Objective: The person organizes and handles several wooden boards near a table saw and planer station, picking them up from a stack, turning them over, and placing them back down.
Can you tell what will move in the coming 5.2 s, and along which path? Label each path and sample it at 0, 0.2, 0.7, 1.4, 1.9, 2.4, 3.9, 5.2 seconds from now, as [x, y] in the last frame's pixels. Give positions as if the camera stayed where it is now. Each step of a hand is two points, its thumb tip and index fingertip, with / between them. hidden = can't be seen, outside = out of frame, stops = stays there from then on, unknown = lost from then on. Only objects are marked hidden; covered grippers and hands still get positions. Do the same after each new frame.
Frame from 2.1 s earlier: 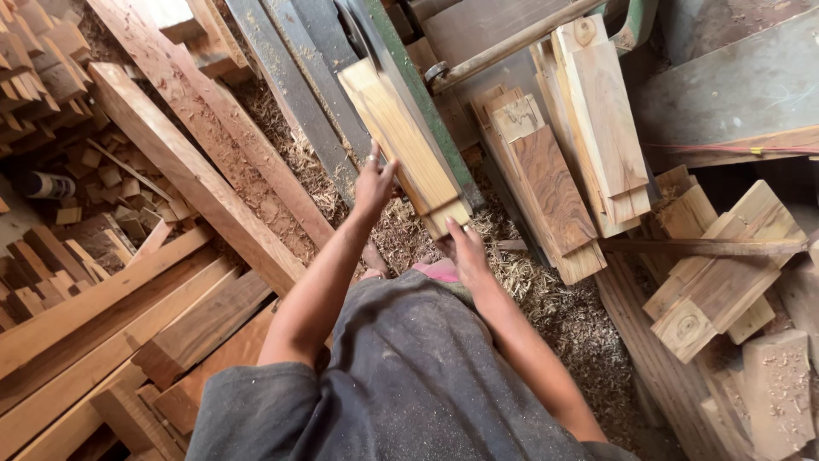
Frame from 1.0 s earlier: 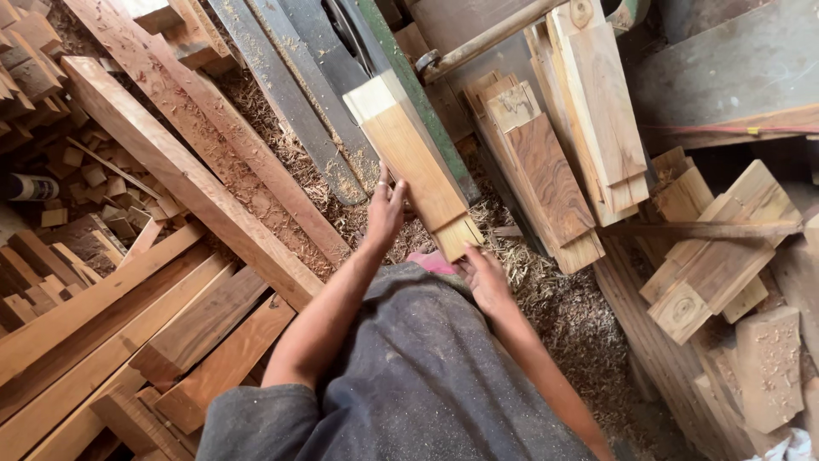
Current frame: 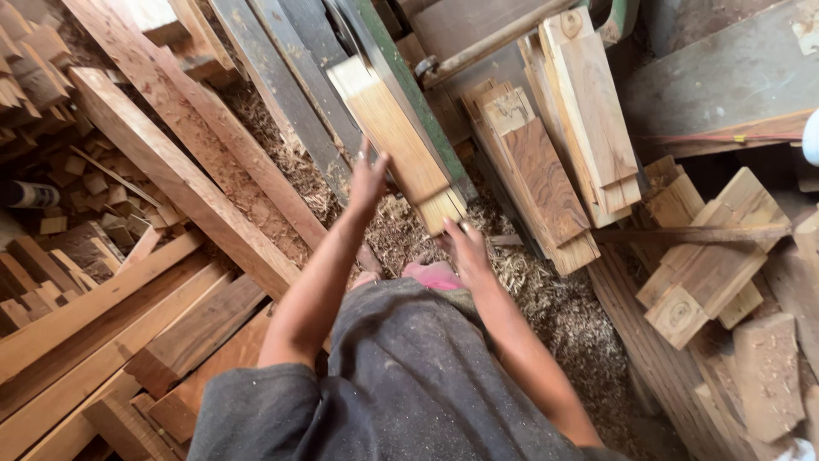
orange-brown tenoned board with a stepped edge: [397, 145] [423, 185] [477, 182] [551, 168] stops
pale tenoned board with a round knot: [591, 109] [591, 109] [591, 109] [591, 109] [608, 89] [416, 156] [389, 149] [412, 181]
left hand: [385, 152]/[360, 131] [404, 174]/[404, 178] [469, 158]/[515, 153] [531, 192]/[507, 178] [485, 209]/[484, 201] [385, 156]/[420, 141] [378, 170]/[362, 151] [401, 199]/[378, 178]
right hand: [448, 220]/[442, 221] [471, 267]/[473, 271] [535, 290]/[543, 278] [617, 224]/[636, 222] [610, 155]/[638, 124] [505, 264]/[525, 227] [439, 225]/[435, 232] [472, 257]/[472, 249]

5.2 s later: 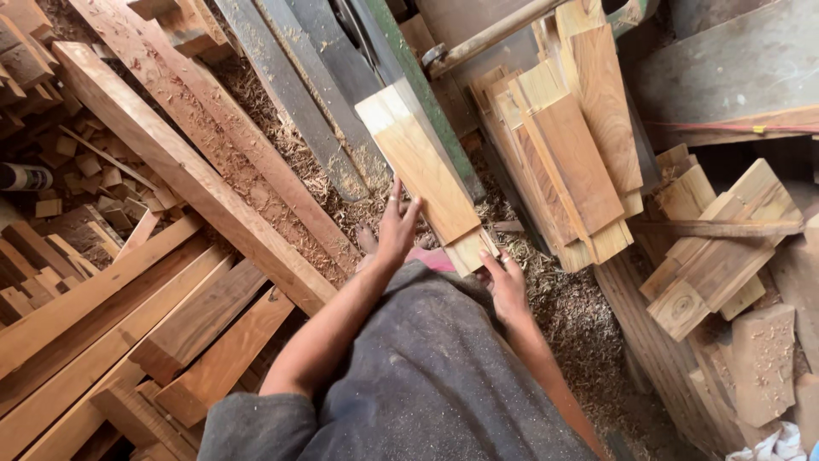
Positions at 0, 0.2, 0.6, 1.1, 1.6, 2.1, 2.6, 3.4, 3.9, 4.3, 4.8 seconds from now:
pale tenoned board with a round knot: [425, 177] [418, 167] [401, 150] [395, 133] [407, 164] [468, 170] [538, 157] [563, 174] stops
golden swirl-grained board with a saw cut: [604, 105] [604, 105] [604, 105] [604, 105] [604, 105] [604, 105] [604, 105] [694, 106] [496, 173] [422, 185] [409, 192]
left hand: [415, 196]/[390, 173] [410, 189]/[386, 165] [393, 169]/[369, 147] [386, 152]/[360, 128] [396, 176]/[377, 157] [467, 156]/[508, 160] [497, 179]/[496, 171] [490, 184]/[500, 175] [471, 154]/[455, 145] [380, 162]/[392, 153] [396, 187]/[367, 174]
right hand: [485, 256]/[484, 247] [474, 255]/[467, 254] [455, 235]/[450, 236] [448, 221]/[443, 224] [461, 258]/[458, 255] [511, 288]/[534, 255] [550, 242]/[582, 210] [671, 170]/[684, 141] [533, 232]/[523, 192] [454, 234]/[426, 248] [461, 268]/[465, 265]

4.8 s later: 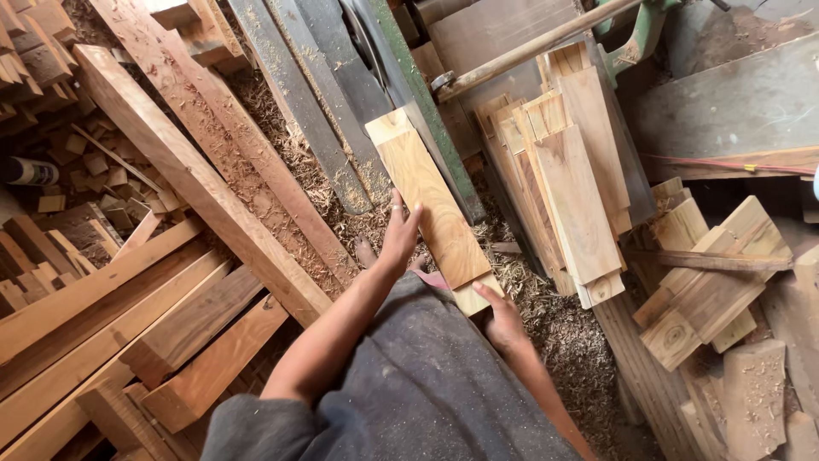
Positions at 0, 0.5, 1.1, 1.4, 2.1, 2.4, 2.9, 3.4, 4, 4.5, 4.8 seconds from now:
golden swirl-grained board with a saw cut: [433, 210] [422, 184] [416, 172] [414, 164] [417, 164] [407, 184] [419, 215] [433, 208] [421, 189] [415, 174] [406, 158]
left hand: [419, 205]/[389, 190] [410, 193]/[389, 173] [403, 180]/[382, 160] [399, 174]/[378, 155] [427, 195]/[408, 175] [413, 193]/[406, 184] [425, 210]/[403, 201] [420, 213]/[392, 188] [410, 188]/[381, 162] [403, 172]/[377, 149] [395, 155]/[371, 133]
right hand: [475, 287]/[477, 284] [470, 267]/[461, 264] [462, 254]/[456, 253] [458, 247]/[452, 249] [506, 268]/[499, 251] [473, 277]/[482, 259] [481, 283]/[477, 275] [489, 286]/[493, 269] [476, 277]/[469, 273] [469, 260]/[460, 257] [462, 242]/[452, 243]

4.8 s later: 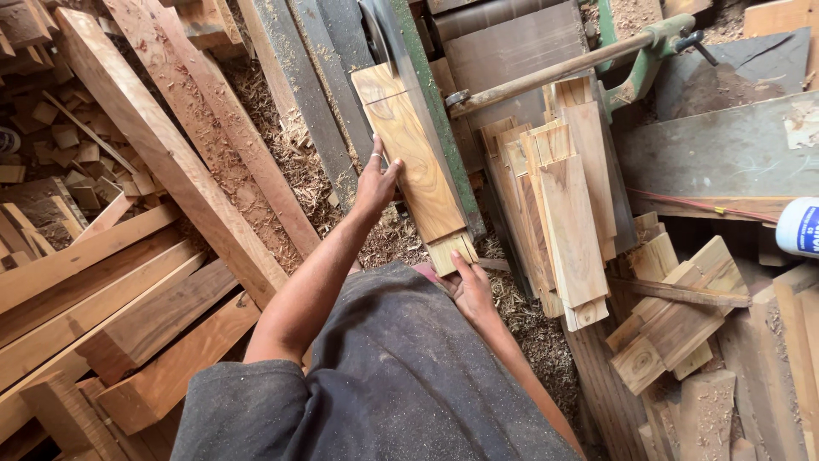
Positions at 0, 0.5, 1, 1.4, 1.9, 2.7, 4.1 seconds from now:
golden swirl-grained board with a saw cut: [413, 168] [410, 149] [416, 160] [423, 181] [455, 245] [467, 240] [565, 210]
left hand: [398, 163]/[374, 138] [398, 142]/[371, 115] [401, 155]/[375, 129] [410, 176]/[383, 147] [443, 208]/[413, 178] [459, 203]/[413, 172] [545, 186]/[510, 214]
right hand: [458, 254]/[447, 254] [454, 236]/[449, 238] [457, 246]/[450, 247] [467, 267]/[460, 265] [505, 336]/[490, 332] [523, 332]/[488, 335] [610, 305]/[626, 290]

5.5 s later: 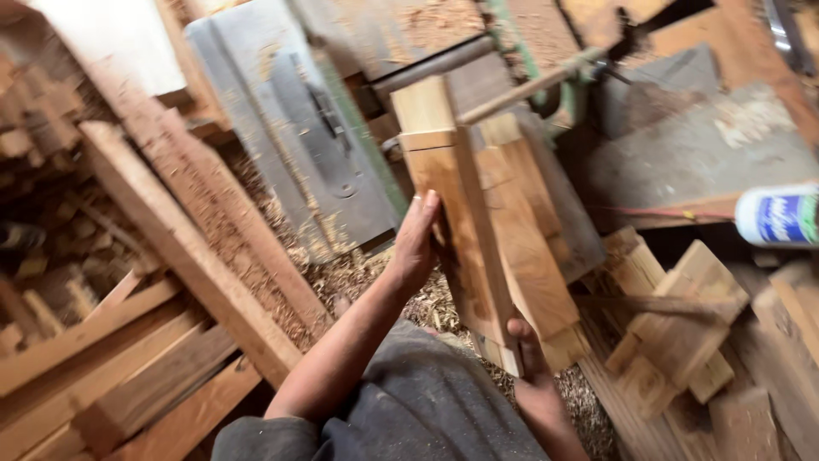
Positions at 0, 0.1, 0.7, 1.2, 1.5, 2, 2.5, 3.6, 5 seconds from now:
tenoned board with dark blotches and a pale back: [458, 224] [439, 223] [410, 244] [406, 249] [388, 256] [363, 247] [361, 242] [390, 244] [409, 265]
left hand: [430, 196]/[448, 180] [403, 197]/[423, 182] [361, 201]/[416, 203] [356, 201]/[414, 214] [355, 207]/[395, 222] [269, 217]/[308, 189] [286, 236]/[335, 205] [375, 262]/[358, 240] [393, 265]/[383, 235]
right hand: [512, 315]/[496, 307] [494, 312]/[481, 317] [455, 343]/[446, 292] [449, 354]/[442, 300] [461, 306]/[443, 301] [448, 329]/[456, 301] [436, 330]/[437, 309] [434, 325]/[429, 329] [467, 337]/[438, 320]

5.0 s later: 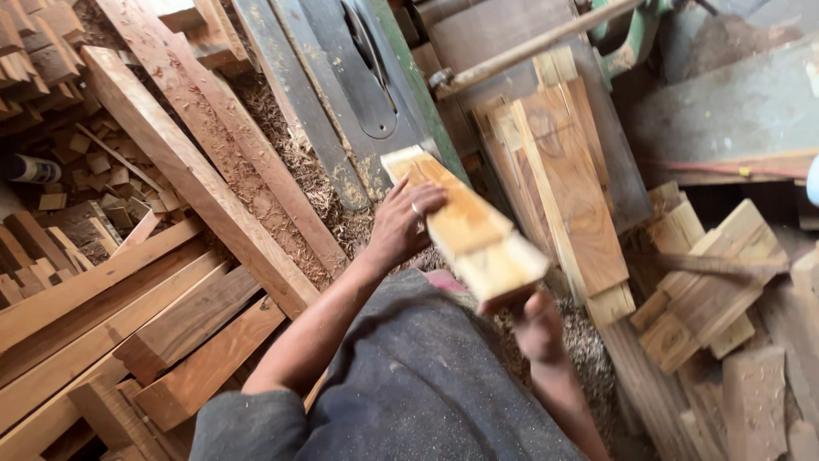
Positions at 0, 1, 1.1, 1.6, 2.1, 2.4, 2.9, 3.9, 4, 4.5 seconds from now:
tenoned board with dark blotches and a pale back: [461, 220] [423, 177] [419, 175] [409, 162] [418, 207] [479, 185] [564, 158] [560, 194] stops
left hand: [441, 219]/[437, 187] [411, 187]/[390, 165] [406, 180]/[385, 159] [397, 168]/[378, 148] [410, 201]/[416, 192] [474, 206]/[490, 190] [502, 191]/[491, 173] [512, 212]/[449, 186] [516, 222]/[472, 200] [486, 213]/[475, 196]
right hand: [525, 300]/[490, 279] [472, 265]/[463, 269] [468, 259]/[460, 264] [458, 246]/[453, 251] [487, 310]/[480, 299] [492, 300]/[539, 267] [559, 259]/[595, 223] [623, 153]/[621, 153] [618, 154]/[616, 155] [599, 197]/[641, 146]

